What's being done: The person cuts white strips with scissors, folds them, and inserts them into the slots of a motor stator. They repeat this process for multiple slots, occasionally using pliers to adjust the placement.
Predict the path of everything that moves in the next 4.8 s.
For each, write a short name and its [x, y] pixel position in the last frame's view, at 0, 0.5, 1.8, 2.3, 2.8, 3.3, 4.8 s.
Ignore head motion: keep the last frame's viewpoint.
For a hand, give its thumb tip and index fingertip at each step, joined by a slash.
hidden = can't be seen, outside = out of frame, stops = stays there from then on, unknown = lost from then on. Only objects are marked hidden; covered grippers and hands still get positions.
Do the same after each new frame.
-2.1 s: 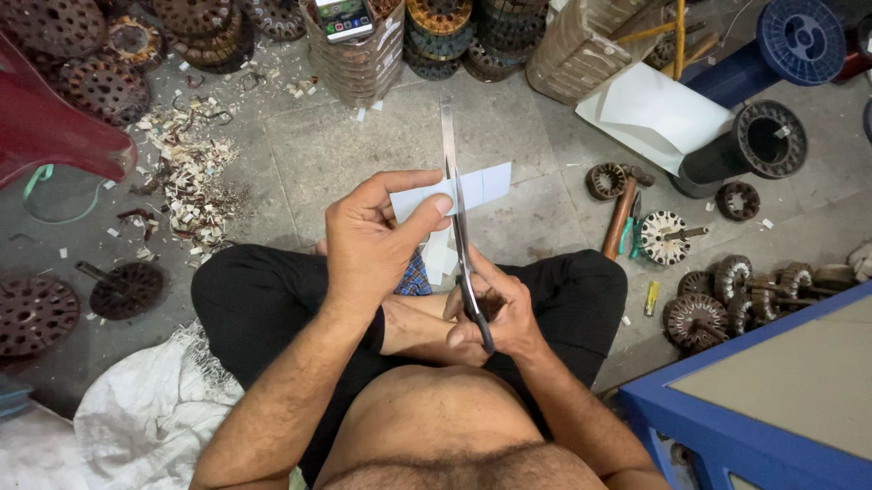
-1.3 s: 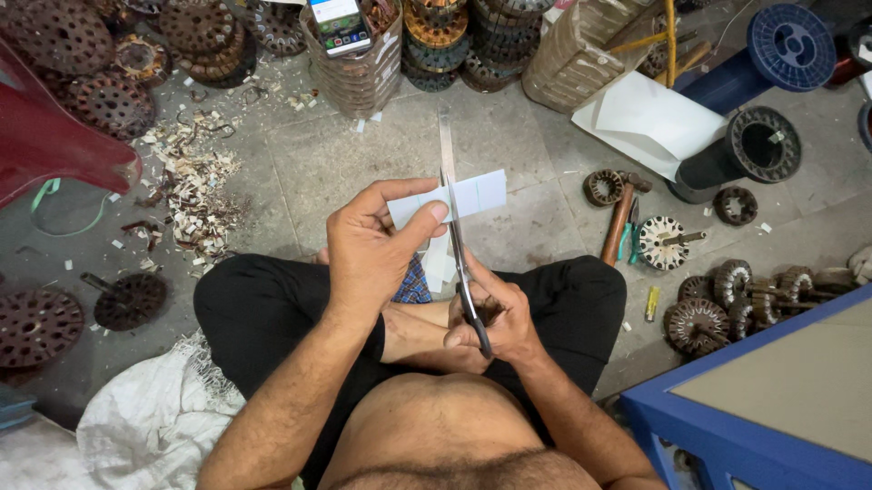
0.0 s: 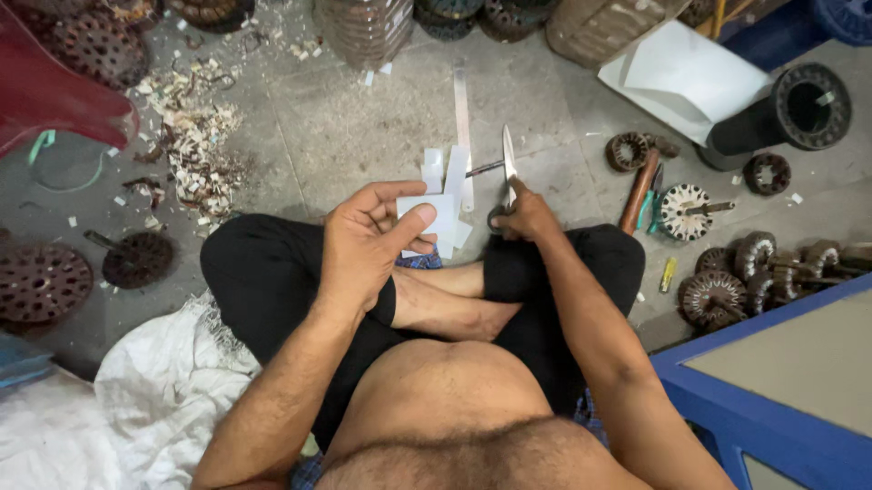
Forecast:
white insulation strip: [425, 215] [460, 275] [496, 302] [491, 304] [500, 298] [494, 300] [508, 291]
left hand: [425, 214]/[424, 192] [447, 279]/[452, 262] [493, 287]/[495, 277] [488, 294]/[491, 287] [492, 294]/[496, 285] [493, 291]/[492, 279] [503, 283]/[505, 268]
right hand: [495, 224]/[513, 180] [472, 272]/[468, 262] [505, 295]/[502, 282] [514, 297]/[511, 287] [510, 293]/[511, 284] [511, 297]/[510, 285] [515, 283]/[519, 272]

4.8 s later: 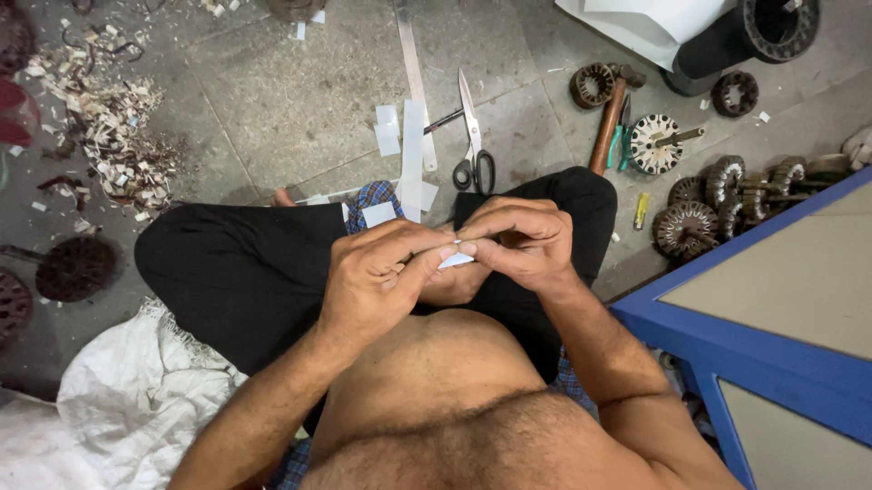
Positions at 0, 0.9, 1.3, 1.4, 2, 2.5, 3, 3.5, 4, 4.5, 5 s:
white insulation strip: [456, 256] [462, 238] [467, 219] [471, 216] [471, 225] [480, 229] [481, 221] [482, 226] [493, 224] [495, 228] [501, 221]
left hand: [448, 249]/[447, 233] [453, 230]/[452, 217] [445, 230]/[450, 205] [448, 229]/[450, 207] [461, 238]/[462, 221] [464, 236]/[465, 221] [460, 233]/[461, 211] [461, 236]/[463, 218] [466, 240]/[468, 217] [467, 239]/[470, 223] [467, 235]/[470, 214]
right hand: [464, 245]/[468, 232] [470, 227]/[476, 215] [480, 221]/[487, 203] [476, 232]/[484, 205] [477, 230]/[480, 212] [474, 230]/[481, 217] [482, 229]/[485, 211] [479, 230]/[482, 218] [486, 227]/[490, 215] [481, 232]/[487, 217] [488, 225]/[496, 212]

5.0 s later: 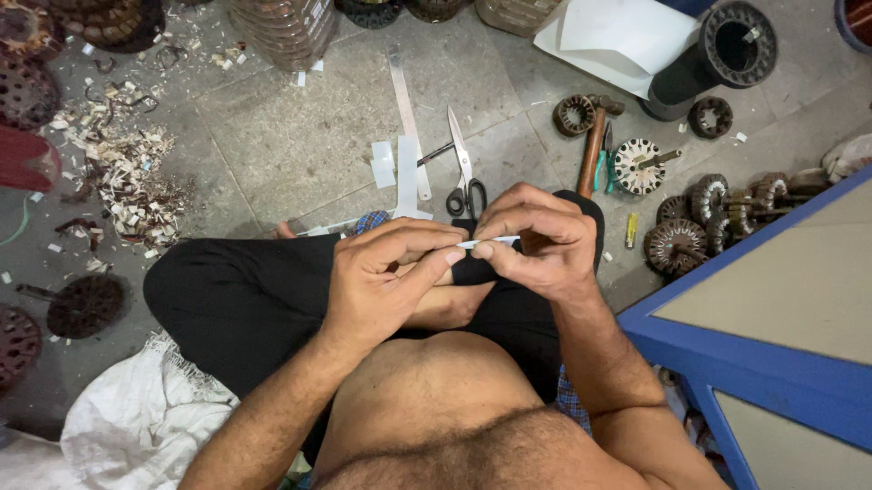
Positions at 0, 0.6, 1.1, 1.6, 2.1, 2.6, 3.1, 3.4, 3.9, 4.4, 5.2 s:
white insulation strip: [486, 242] [494, 234] [495, 233] [467, 225] [468, 230] [471, 253] [472, 266] [473, 243] [496, 169] [500, 128] [502, 130]
green-handled pliers: [604, 161] [604, 161] [604, 161] [604, 161] [604, 161] [604, 161] [604, 161] [604, 161] [604, 161] [614, 147] [533, 146]
left hand: [455, 256]/[457, 236] [463, 247]/[463, 232] [466, 240]/[465, 227] [441, 227]/[442, 220] [463, 242]/[462, 223] [462, 250]/[459, 239] [448, 256]/[458, 251] [444, 238]/[447, 228] [482, 168]/[479, 161] [490, 154]/[499, 147] [484, 156]/[500, 144]
right hand: [475, 246]/[482, 234] [476, 241]/[479, 230] [478, 238]/[482, 227] [475, 231]/[478, 215] [480, 234]/[480, 220] [486, 249]/[482, 237] [506, 252]/[491, 245] [505, 235]/[497, 228] [545, 169]/[547, 159] [611, 155]/[621, 149] [528, 154]/[520, 140]

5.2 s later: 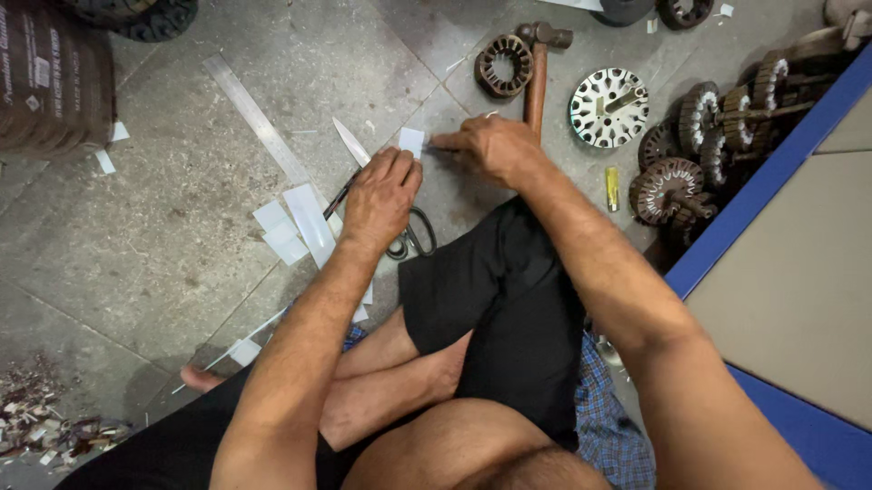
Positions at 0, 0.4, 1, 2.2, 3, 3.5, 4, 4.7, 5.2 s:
white insulation strip: [410, 143] [411, 142] [413, 147] [411, 145] [408, 149] [405, 150] [396, 157] [364, 365] [392, 452]
green-handled pliers: [456, 147] [446, 162] [451, 156] [449, 156] [451, 142] [468, 153] stops
left hand: [402, 185]/[415, 162] [406, 183]/[414, 162] [410, 181]/[417, 165] [410, 174]/[411, 162] [404, 179]/[410, 171] [383, 265]/[384, 244] [374, 332]/[374, 311] [340, 392]/[338, 366] [374, 464]/[377, 435]
right hand: [454, 157]/[439, 139] [443, 165]/[439, 154] [449, 158]/[443, 151] [440, 163]/[438, 154] [443, 147]/[443, 137] [412, 174]/[423, 147] [406, 172]/[409, 154] [390, 354]/[377, 334] [408, 436]/[395, 438]

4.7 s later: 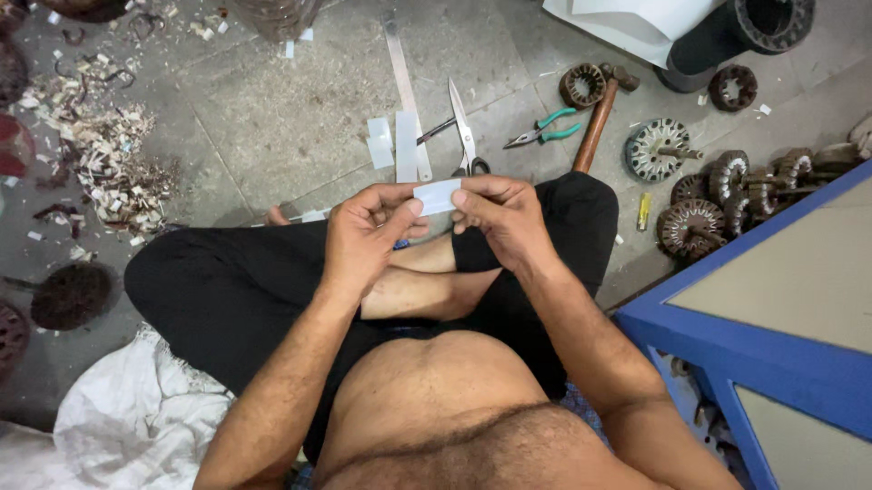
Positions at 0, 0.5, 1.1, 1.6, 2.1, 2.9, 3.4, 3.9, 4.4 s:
white insulation strip: [437, 197] [444, 250] [445, 269] [450, 278] [447, 274] [461, 259] [469, 253] [474, 259] [476, 255]
left hand: [415, 204]/[418, 189] [431, 248]/[438, 233] [437, 265]/[440, 251] [445, 274]/[445, 259] [444, 268]/[441, 259] [445, 264]/[448, 251] stops
right hand: [461, 195]/[454, 183] [459, 246]/[453, 237] [462, 259]/[459, 246] [466, 264]/[466, 251] [464, 258]/[466, 249] [469, 245]/[473, 238] [468, 258]/[472, 240] [467, 263]/[473, 248] [476, 258]/[482, 246]

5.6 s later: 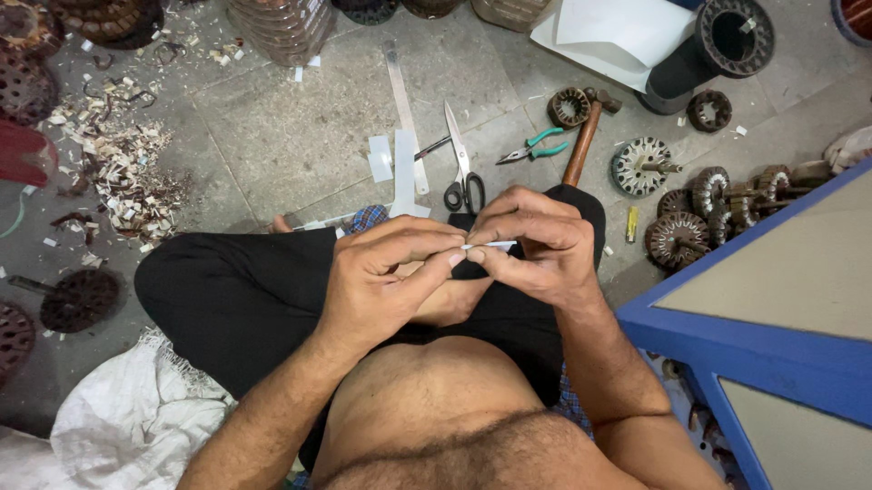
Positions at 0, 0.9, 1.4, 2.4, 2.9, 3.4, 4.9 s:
white insulation strip: [488, 246] [491, 241] [495, 246] [491, 241] [472, 231] [462, 258] [494, 131]
left hand: [457, 257]/[457, 242] [458, 257]/[462, 240] [457, 262]/[460, 246] [452, 248]/[452, 241] [456, 246]/[458, 229] [444, 250]/[456, 244] [495, 154]/[497, 149]
right hand: [473, 252]/[477, 237] [480, 246]/[484, 232] [475, 256]/[478, 239] [468, 251]/[471, 234] [474, 241]/[476, 224] [488, 244]/[474, 237] [536, 171]/[532, 144]

